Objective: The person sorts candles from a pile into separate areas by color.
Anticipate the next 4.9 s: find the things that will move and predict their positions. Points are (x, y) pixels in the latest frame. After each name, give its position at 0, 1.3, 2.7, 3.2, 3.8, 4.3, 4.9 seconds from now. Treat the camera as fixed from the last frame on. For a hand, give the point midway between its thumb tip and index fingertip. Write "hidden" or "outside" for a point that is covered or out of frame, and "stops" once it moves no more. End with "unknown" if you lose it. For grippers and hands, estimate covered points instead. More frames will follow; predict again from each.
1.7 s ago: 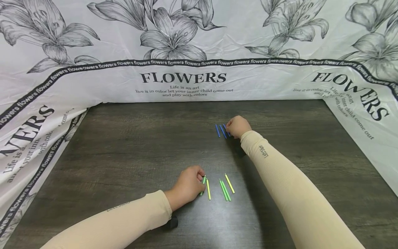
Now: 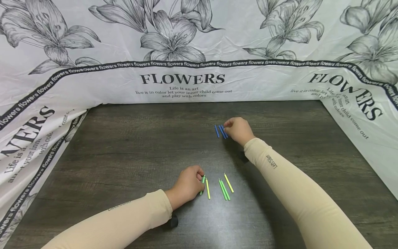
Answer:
green candle: (202, 184) (202, 184) (202, 184) (202, 183) (200, 183) (195, 177) (182, 163)
left hand: (201, 183) (201, 183) (202, 184) (203, 183) (201, 181) (195, 174) (179, 161)
right hand: (223, 128) (222, 158) (225, 187) (225, 190) stops

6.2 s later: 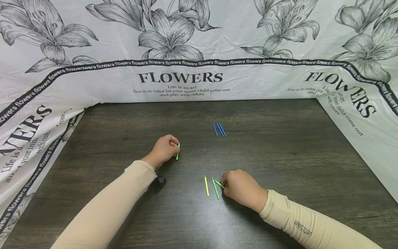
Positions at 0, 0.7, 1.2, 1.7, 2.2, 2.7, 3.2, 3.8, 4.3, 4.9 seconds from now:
left hand: (176, 147) (177, 144) (177, 144) (177, 144) (177, 144) (178, 144) (190, 155) (199, 169) (207, 179) (213, 187)

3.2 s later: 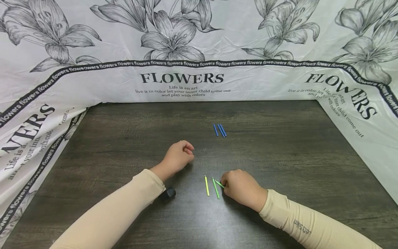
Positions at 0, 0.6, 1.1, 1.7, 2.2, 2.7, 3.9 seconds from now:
green candle: (221, 185) (221, 185) (221, 185) (222, 184) (222, 185) (224, 184) (216, 149)
left hand: (191, 155) (200, 168) (208, 178) (214, 187) (215, 188) stops
right hand: (227, 189) (227, 190) (228, 190) (227, 189) (226, 189) (227, 188) (218, 152)

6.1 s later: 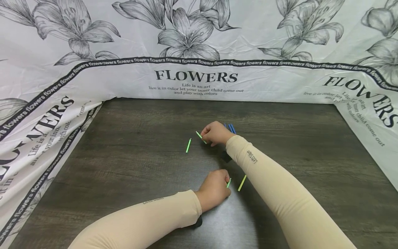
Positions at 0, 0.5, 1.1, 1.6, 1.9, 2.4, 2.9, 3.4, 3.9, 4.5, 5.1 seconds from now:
green candle: (201, 138) (198, 139) (195, 140) (194, 141) stops
right hand: (200, 138) (196, 140) (193, 140) (192, 141) (192, 141) (191, 142) (192, 142) (194, 141) (196, 138) (203, 139) (212, 143)

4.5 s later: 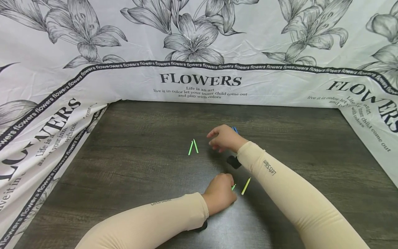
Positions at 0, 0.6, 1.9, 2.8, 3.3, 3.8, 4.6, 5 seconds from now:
green candle: (232, 190) (232, 190) (232, 186) (218, 166) (201, 153) (186, 143) (184, 141) (183, 141)
left hand: (231, 194) (230, 195) (231, 190) (216, 167) (199, 153) (184, 142) (182, 139) (181, 139)
right hand: (207, 141) (216, 146) (241, 168) (248, 180) (250, 183) (250, 185) (248, 184) (248, 182)

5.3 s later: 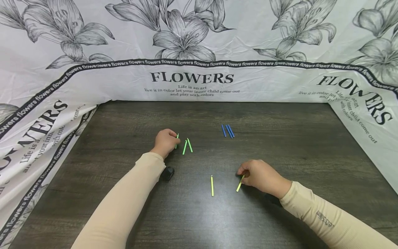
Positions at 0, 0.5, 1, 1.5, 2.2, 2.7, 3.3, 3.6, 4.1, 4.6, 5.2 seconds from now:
yellow candle: (241, 183) (241, 183) (240, 182) (239, 182) (238, 182) (237, 179) (236, 178) (237, 176) (239, 172) (245, 165) (252, 160)
left hand: (175, 140) (177, 140) (177, 140) (178, 140) (179, 141) (179, 140) (187, 146) (191, 151) (197, 160) (205, 172) (209, 181)
right hand: (240, 181) (240, 182) (240, 184) (238, 183) (240, 183) (241, 182) (241, 180) (241, 179) (242, 175) (248, 169) (255, 165)

